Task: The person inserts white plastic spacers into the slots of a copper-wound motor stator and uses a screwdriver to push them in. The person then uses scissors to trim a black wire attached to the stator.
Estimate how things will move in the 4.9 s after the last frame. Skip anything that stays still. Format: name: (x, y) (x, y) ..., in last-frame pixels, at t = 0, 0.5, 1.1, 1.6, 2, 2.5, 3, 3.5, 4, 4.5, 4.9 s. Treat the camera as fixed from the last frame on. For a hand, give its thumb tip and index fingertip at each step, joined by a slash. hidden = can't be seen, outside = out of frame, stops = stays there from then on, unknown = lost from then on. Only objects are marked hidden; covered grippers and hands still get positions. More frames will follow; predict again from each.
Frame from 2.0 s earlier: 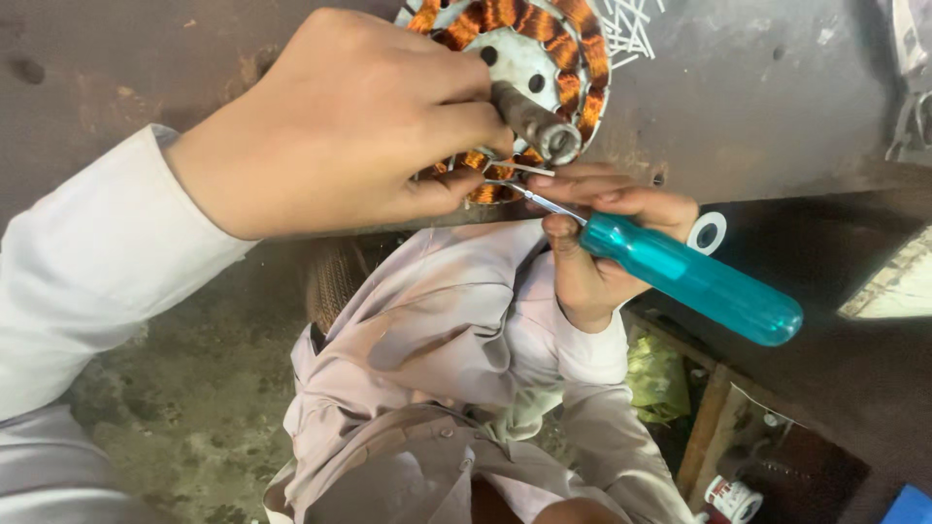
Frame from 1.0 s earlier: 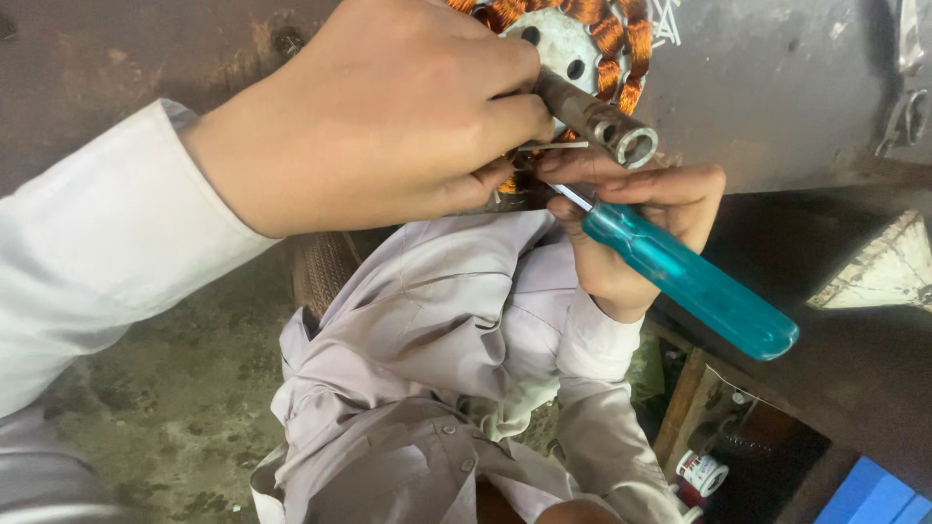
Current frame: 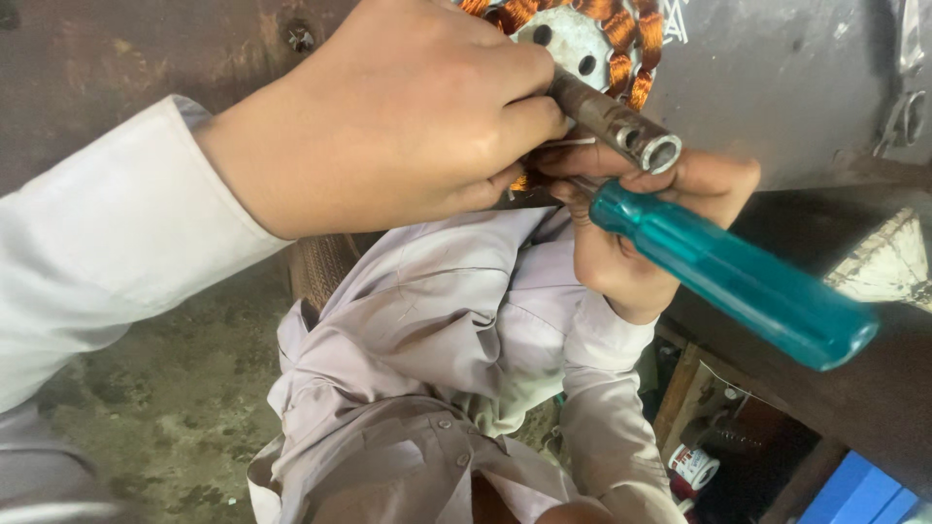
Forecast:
copper-wound motor stator: (553, 65) (548, 69) (549, 62) (548, 67) (549, 71) (549, 71) (547, 66) (547, 65) (538, 67) (542, 83) (534, 79)
teal-handled screwdriver: (699, 259) (678, 236) (708, 252) (698, 253) (693, 267) (664, 284) (680, 279) (648, 276) (841, 198) (725, 66) (748, 48)
left hand: (510, 166)/(508, 139) (512, 174)/(501, 134) (508, 170)/(517, 132) (513, 173)/(518, 136) (514, 175)/(516, 138) (512, 169)/(506, 144) (514, 160)/(518, 133) (521, 162)/(512, 137) (501, 172)/(510, 133) (530, 205)/(550, 169) (516, 194)/(564, 193)
right hand: (584, 171)/(656, 174) (559, 179)/(587, 170) (628, 229)/(818, 192) (644, 238)/(770, 201) (615, 224)/(728, 216) (576, 227)/(684, 234) (786, 296)/(791, 271) (783, 355)/(668, 264) outside (749, 40)/(862, 18) (567, 180)/(587, 148)

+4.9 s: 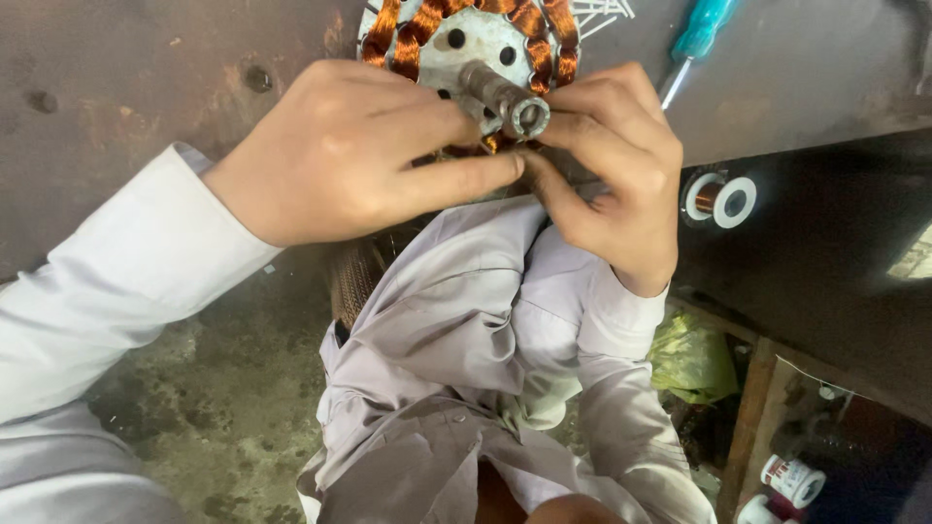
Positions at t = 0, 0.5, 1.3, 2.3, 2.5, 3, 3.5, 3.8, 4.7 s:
copper-wound motor stator: (470, 70) (475, 67) (495, 72) (503, 65) (505, 62) (499, 55) (488, 54) (500, 60) (497, 63)
thin white plastic spacer: hidden (493, 168) (523, 168) (524, 160) (522, 155) (516, 147) (499, 148) (509, 149) hidden
left hand: (467, 177)/(506, 168) (474, 224)/(489, 197) (484, 253)/(460, 234) (482, 257)/(466, 230) (478, 256)/(460, 225) (473, 267)/(460, 230) (474, 250)/(461, 216) (479, 269)/(467, 235) (468, 67)/outside
right hand: (536, 162)/(541, 126) (492, 170)/(500, 150) (505, 159)/(521, 147) (512, 156)/(533, 146) (516, 150)/(532, 140) (508, 135)/(518, 128) (496, 147)/(510, 117) (505, 155)/(517, 145) (510, 142)/(516, 129)

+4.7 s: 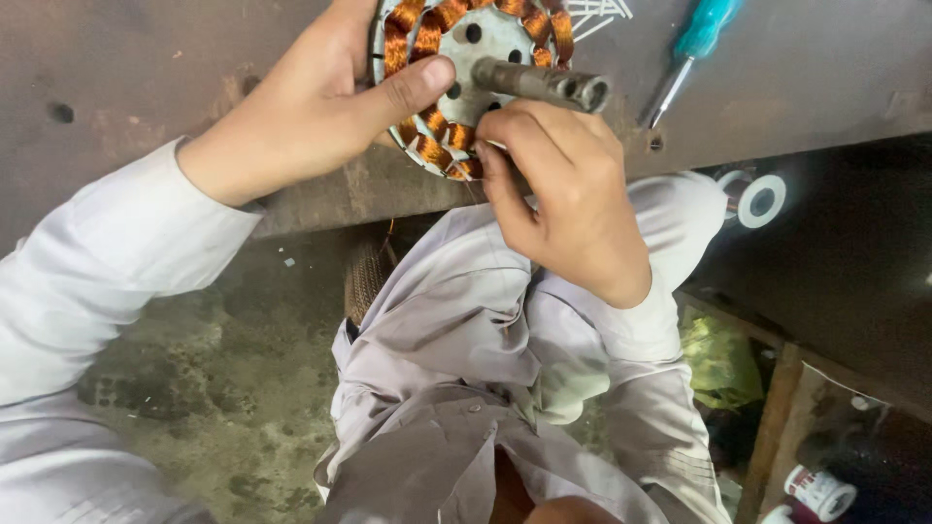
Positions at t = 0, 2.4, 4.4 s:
copper-wound motor stator: (475, 73) (457, 37) hidden
teal-handled screwdriver: (702, 32) (629, 133) (636, 121)
left hand: (443, 78)/(456, 1) outside unknown
right hand: (493, 150)/(496, 138) (571, 146)/(611, 111) (572, 122)/(548, 115)

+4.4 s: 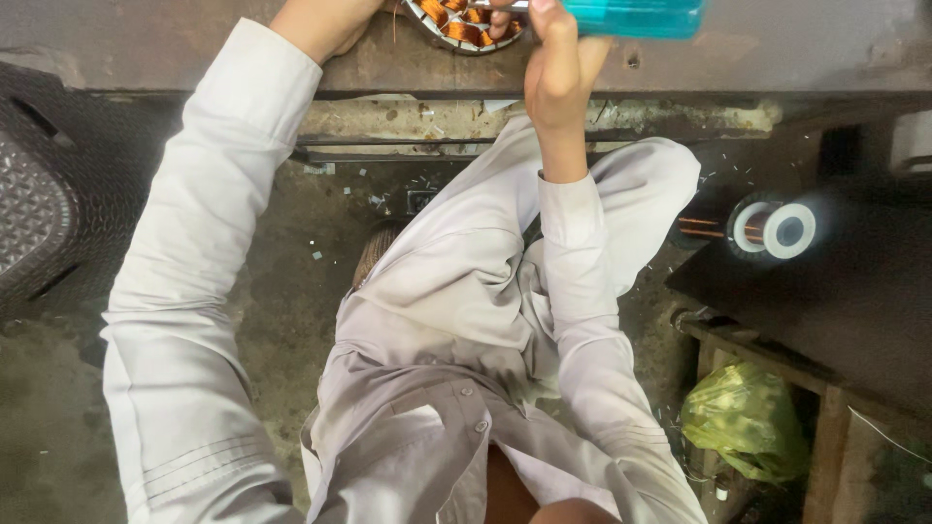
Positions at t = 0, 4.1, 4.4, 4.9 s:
copper-wound motor stator: hidden (451, 21) outside outside
teal-handled screwdriver: (604, 15) (740, 176) (740, 176) outside

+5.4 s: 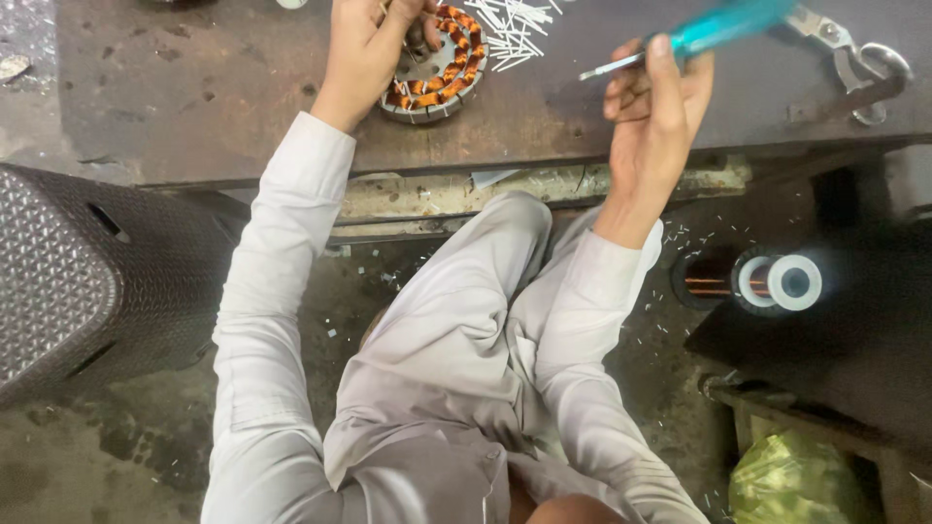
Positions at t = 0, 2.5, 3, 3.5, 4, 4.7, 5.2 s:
copper-wound motor stator: (428, 64) hidden hidden (417, 89) (428, 102) (422, 108) (426, 109)
teal-handled screwdriver: (699, 35) (576, 85) (619, 65) (601, 81) stops
right hand: (662, 47)/(662, 49) (542, 52)/(548, 71) (603, 79)/(639, 72) (465, 57)/(484, 51) (464, 88)/(477, 67) (459, 89)/(460, 96) (461, 94)/(465, 95)

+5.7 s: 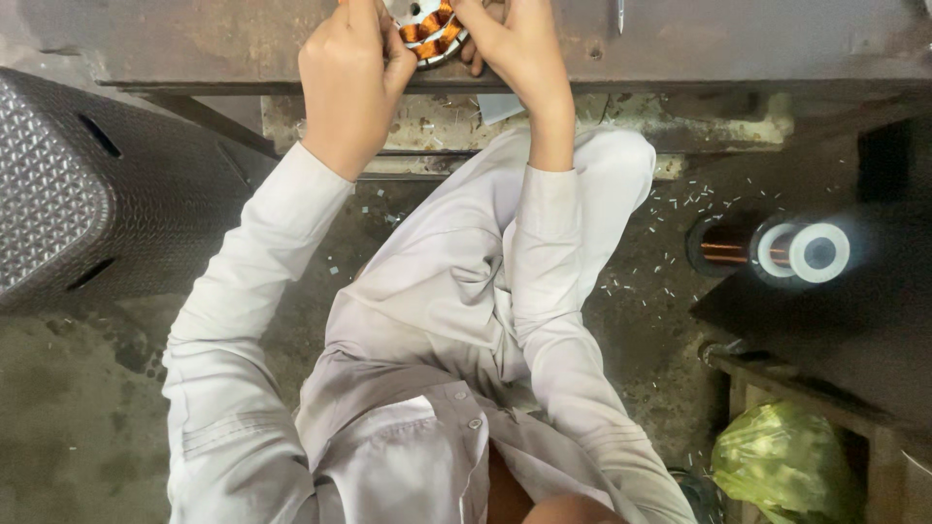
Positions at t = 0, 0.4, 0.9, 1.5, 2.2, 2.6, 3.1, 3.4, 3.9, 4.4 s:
copper-wound motor stator: (415, 15) (409, 11) (403, 1) (388, 2) outside outside outside outside outside outside
thin white plastic spacer: hidden (352, 8) (363, 28) (352, 18) hidden hidden (406, 17) (395, 24) hidden hidden
left hand: (392, 38)/(379, 24) (395, 40)/(378, 31) (393, 36)/(373, 26) (382, 52)/(356, 10) (370, 18)/(369, 2) (392, 48)/(373, 8) (391, 35)/(390, 16) (394, 42)/(384, 20) (392, 32)/(379, 10) (390, 32)/(377, 6)

